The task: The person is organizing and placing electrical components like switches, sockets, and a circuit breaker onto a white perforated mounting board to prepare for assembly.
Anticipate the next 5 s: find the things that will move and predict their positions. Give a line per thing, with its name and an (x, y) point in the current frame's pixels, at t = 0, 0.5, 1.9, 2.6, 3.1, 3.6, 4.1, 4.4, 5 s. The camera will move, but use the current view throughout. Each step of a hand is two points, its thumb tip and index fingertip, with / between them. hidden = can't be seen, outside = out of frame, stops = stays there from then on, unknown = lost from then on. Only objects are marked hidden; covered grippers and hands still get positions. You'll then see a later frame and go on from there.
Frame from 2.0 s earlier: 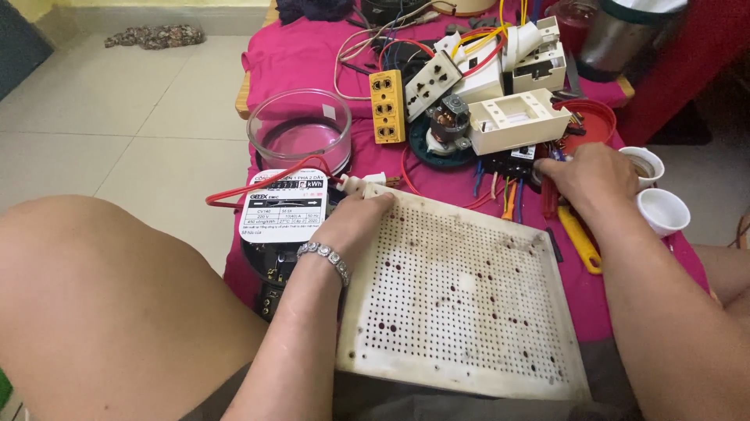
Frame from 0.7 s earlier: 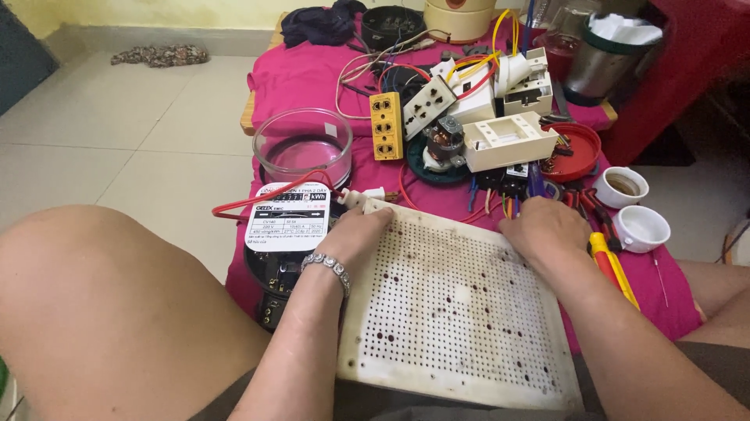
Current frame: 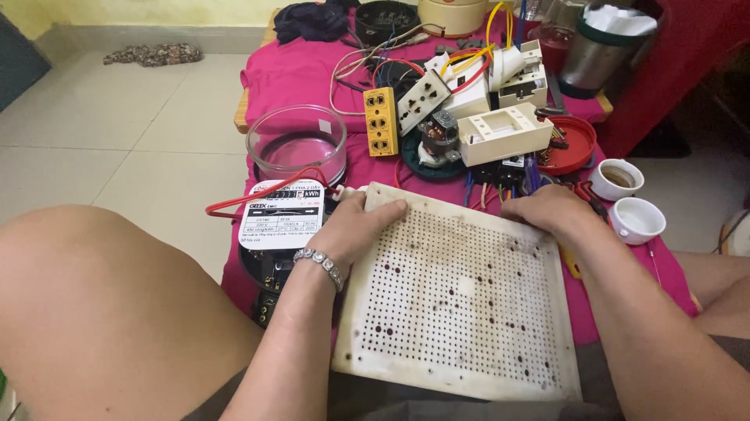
white perforated mounting board: (455, 292) (453, 300) (469, 287) (451, 291) (468, 292) (479, 285) (482, 289) (466, 283) (466, 283)
small white cleaning wad: hidden hidden (586, 179) (574, 231) (598, 159) (552, 177) (502, 198) (470, 211) hidden
left hand: (410, 207)/(393, 211) (404, 218)/(385, 217) (393, 206)/(389, 217) (381, 202)/(354, 200) (387, 206)/(368, 210) (389, 217)/(369, 218) (415, 222)/(413, 197) (343, 160)/(343, 148) (209, 172)/(216, 202)
right hand: (497, 211)/(526, 213) (501, 201)/(532, 213) (558, 189)/(570, 193) (548, 252)/(579, 251) (568, 164)/(589, 175) (547, 256)/(590, 257) (543, 253)/(583, 264) (450, 218)/(447, 215) (343, 242)/(357, 265)

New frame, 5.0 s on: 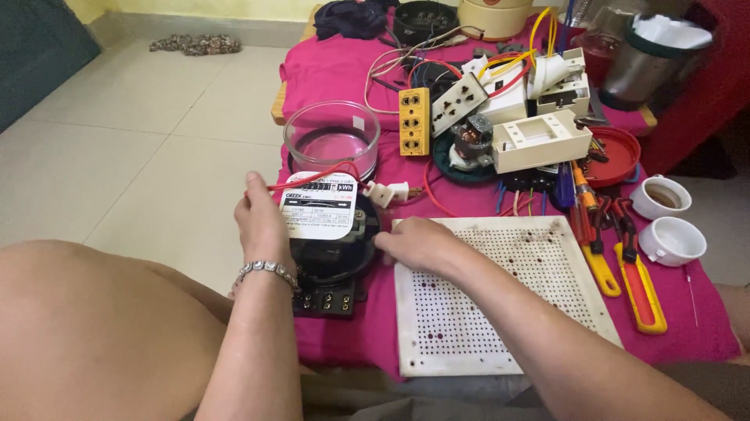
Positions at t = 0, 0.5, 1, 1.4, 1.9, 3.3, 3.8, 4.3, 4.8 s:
white perforated mounting board: (498, 292) (498, 292) (498, 292) (498, 292) (518, 301) (509, 296) stops
black electricity meter with white label and red cord: (322, 236) (315, 230) (307, 230) (331, 232) stops
small white cleaning wad: hidden hidden hidden hidden hidden (634, 274) (661, 260) (685, 247) (672, 247)
left hand: (255, 162)/(254, 192) (257, 163)/(274, 182) (236, 162)/(266, 183) (308, 138)/(277, 100) (425, 251)/(402, 246) (422, 257)/(394, 223) stops
right hand: (376, 243)/(387, 268) (366, 241)/(382, 255) (354, 240)/(370, 255) (473, 226)/(474, 227) (576, 272)/(611, 297) (629, 259)/(607, 264) (676, 255)/(677, 251) (697, 245)/(698, 239) (681, 261)/(674, 248)

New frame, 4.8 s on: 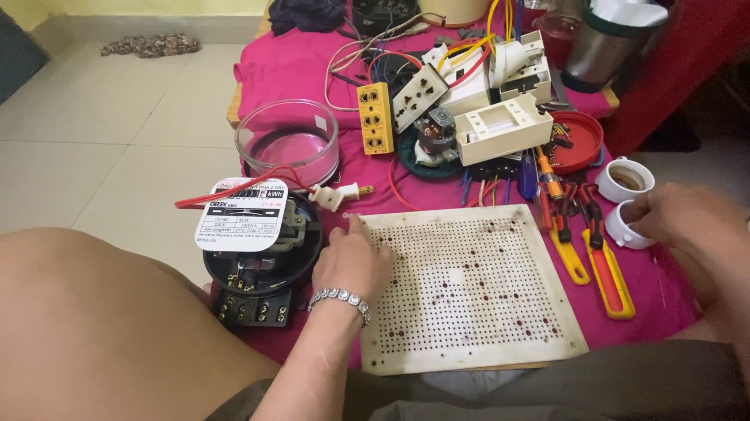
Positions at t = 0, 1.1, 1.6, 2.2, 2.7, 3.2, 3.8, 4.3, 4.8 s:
right hand: (643, 231)/(636, 219) (643, 208)/(644, 209) (636, 220)/(639, 219) (632, 215)/(649, 216) (638, 219)/(653, 217) (641, 224)/(657, 207) (631, 218)/(642, 219) (638, 212)/(645, 210) (648, 221)/(646, 213)

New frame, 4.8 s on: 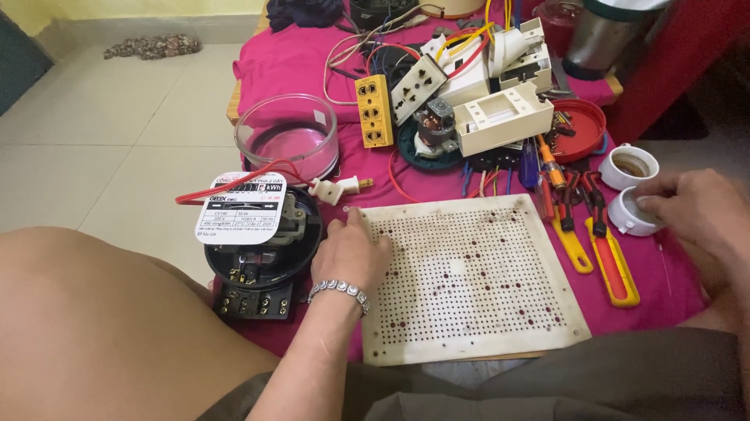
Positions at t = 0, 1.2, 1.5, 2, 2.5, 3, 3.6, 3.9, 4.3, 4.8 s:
white perforated mounting board: (465, 277) (465, 277) (465, 277) (465, 277) (481, 276) (473, 273) stops
small white cleaning wad: (640, 207) (635, 207) (641, 208) (645, 202) (506, 207) hidden hidden hidden hidden (375, 219)
left hand: (381, 242)/(353, 214) (383, 241)/(353, 213) (381, 240)/(351, 212) (386, 237)/(352, 207) (373, 219)/(365, 205) (381, 231)/(372, 208) (378, 227)/(371, 206) (374, 229)/(370, 207) (371, 231)/(367, 207) (367, 231)/(347, 199)
right hand: (649, 208)/(646, 199) (641, 203)/(653, 203) (648, 210)/(657, 203) (654, 201)/(657, 198) (505, 214)/(503, 192) (402, 212)/(403, 209) (409, 206)/(412, 203) (398, 206)/(400, 204) (413, 205)/(419, 203) (382, 219)/(384, 217)

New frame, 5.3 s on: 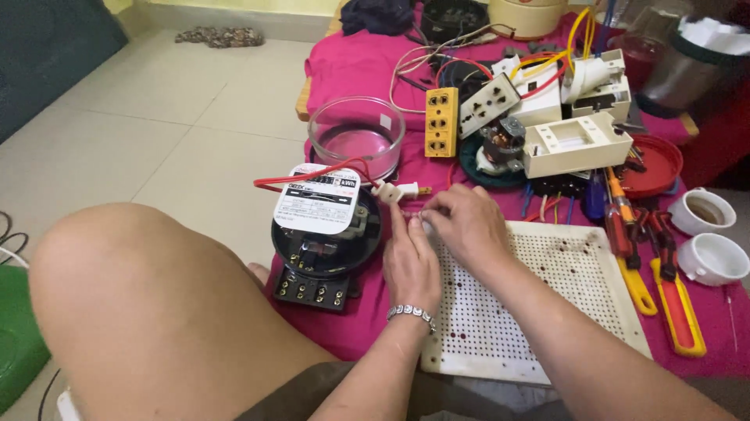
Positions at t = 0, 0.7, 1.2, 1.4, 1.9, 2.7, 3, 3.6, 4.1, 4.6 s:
left hand: (415, 223)/(397, 204) (415, 215)/(402, 203) (418, 214)/(421, 219) (421, 216)/(423, 221) (422, 217)/(419, 221) stops
right hand: (430, 217)/(432, 215) (465, 235)/(466, 233) (495, 238)/(496, 238) (521, 241)/(523, 238) (537, 231)/(545, 229) (493, 235)/(495, 230) (561, 228)/(569, 228) (529, 245)/(530, 242) (550, 230)/(555, 229) (588, 245)/(591, 242)

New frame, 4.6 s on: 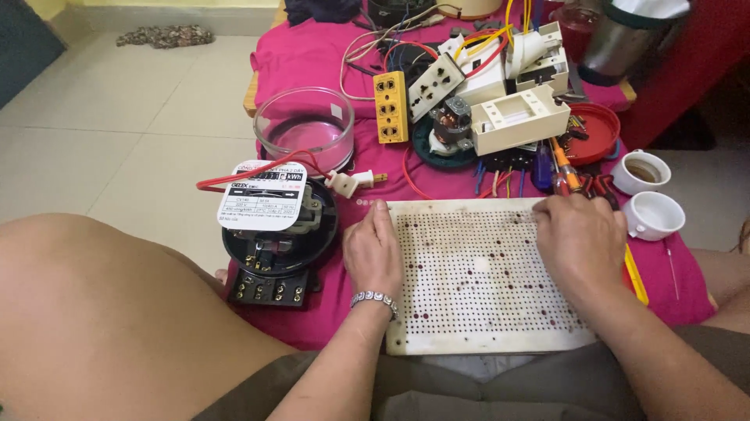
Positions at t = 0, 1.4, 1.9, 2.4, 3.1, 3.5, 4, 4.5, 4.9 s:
left hand: (380, 207)/(382, 211) (372, 201)/(386, 205) (366, 198)/(387, 201) (366, 199)/(389, 204) (375, 203)/(385, 210) (392, 224)/(381, 206) stops
right hand: (542, 215)/(546, 212) (467, 205)/(468, 200) (407, 206)/(409, 203) (400, 222)/(402, 220) (404, 298)/(407, 296) (471, 307)/(468, 297) (469, 248)/(464, 245) (453, 242)/(450, 242) (435, 219)/(435, 214)

